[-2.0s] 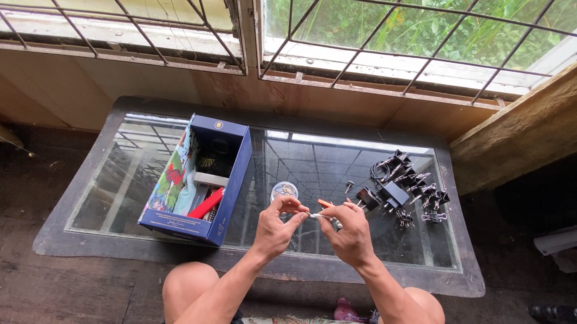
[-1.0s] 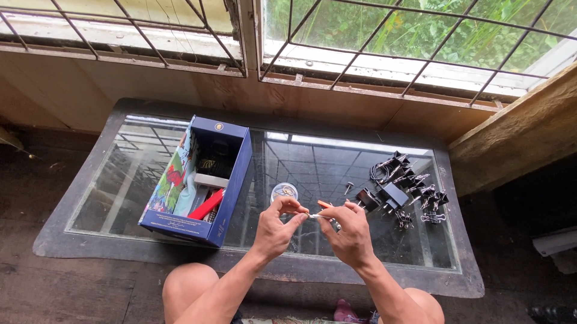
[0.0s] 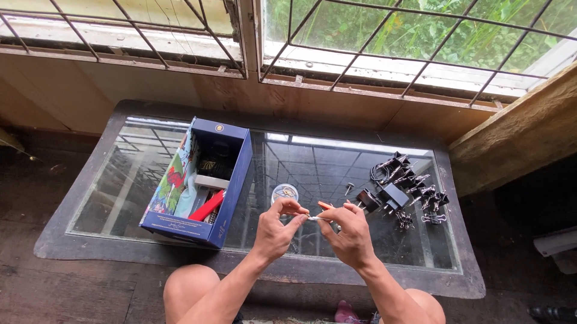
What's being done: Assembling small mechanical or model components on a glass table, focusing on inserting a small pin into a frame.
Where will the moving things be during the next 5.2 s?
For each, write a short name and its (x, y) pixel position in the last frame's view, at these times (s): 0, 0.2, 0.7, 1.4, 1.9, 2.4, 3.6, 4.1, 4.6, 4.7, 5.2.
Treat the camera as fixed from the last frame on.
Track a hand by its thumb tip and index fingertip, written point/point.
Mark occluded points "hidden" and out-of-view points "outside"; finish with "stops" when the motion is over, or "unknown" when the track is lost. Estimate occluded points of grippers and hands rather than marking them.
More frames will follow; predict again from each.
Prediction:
right hand: (319, 221)/(319, 222) (321, 221)/(321, 219) (322, 219)/(323, 221) (320, 218)/(320, 219) (321, 220)/(321, 222) (316, 221)/(317, 221) (328, 217)/(329, 212) (321, 221)/(321, 220) stops

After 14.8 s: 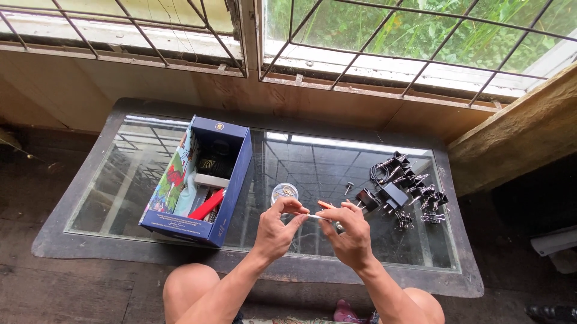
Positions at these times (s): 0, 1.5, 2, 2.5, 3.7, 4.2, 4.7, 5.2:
small white flat component with metal tip: (316, 217) (312, 217) (329, 204) (340, 211) (342, 238) (319, 186) (333, 180) (328, 185)
tiny metal pin: (308, 215) (304, 215) (296, 210) (277, 225) (288, 244) (302, 198) (307, 180) (309, 183)
left hand: (308, 215)/(301, 208) (305, 213)/(300, 207) (295, 212)/(294, 206) (279, 228)/(277, 221) (289, 248)/(288, 239) (301, 195)/(302, 193) (308, 182)/(307, 171) (307, 184)/(309, 183)
right hand: (319, 222)/(319, 219) (316, 221)/(317, 221) (329, 205)/(329, 202) (342, 213)/(343, 210) (347, 240)/(343, 234) (329, 184)/(321, 179) (327, 185)/(330, 180) (326, 190)/(325, 185)

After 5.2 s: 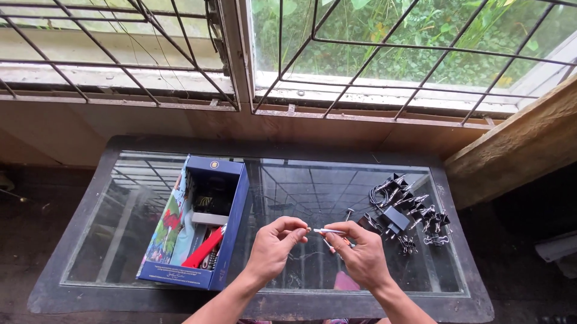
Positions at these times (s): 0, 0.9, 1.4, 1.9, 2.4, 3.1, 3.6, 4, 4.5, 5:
small white flat component with metal tip: (327, 231) (325, 236) (325, 238) (324, 239) (320, 240) (319, 239) (318, 237) (318, 237) (318, 237) (323, 238)
left hand: (306, 230)/(308, 229) (307, 237)/(310, 234) (308, 240)/(310, 236) (309, 243)/(309, 236) (308, 243)/(308, 237) (304, 240)/(305, 234) stops

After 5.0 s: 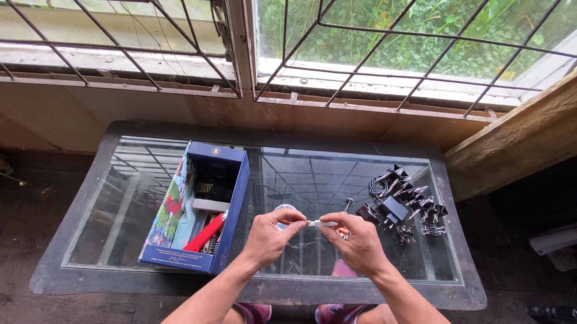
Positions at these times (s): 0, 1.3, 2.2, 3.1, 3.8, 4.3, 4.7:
left hand: (305, 224)/(307, 222) (307, 227)/(309, 224) (307, 229)/(304, 213) (306, 227)/(304, 211) (305, 227)/(300, 210) (305, 228)/(304, 212) (305, 228)/(306, 215)

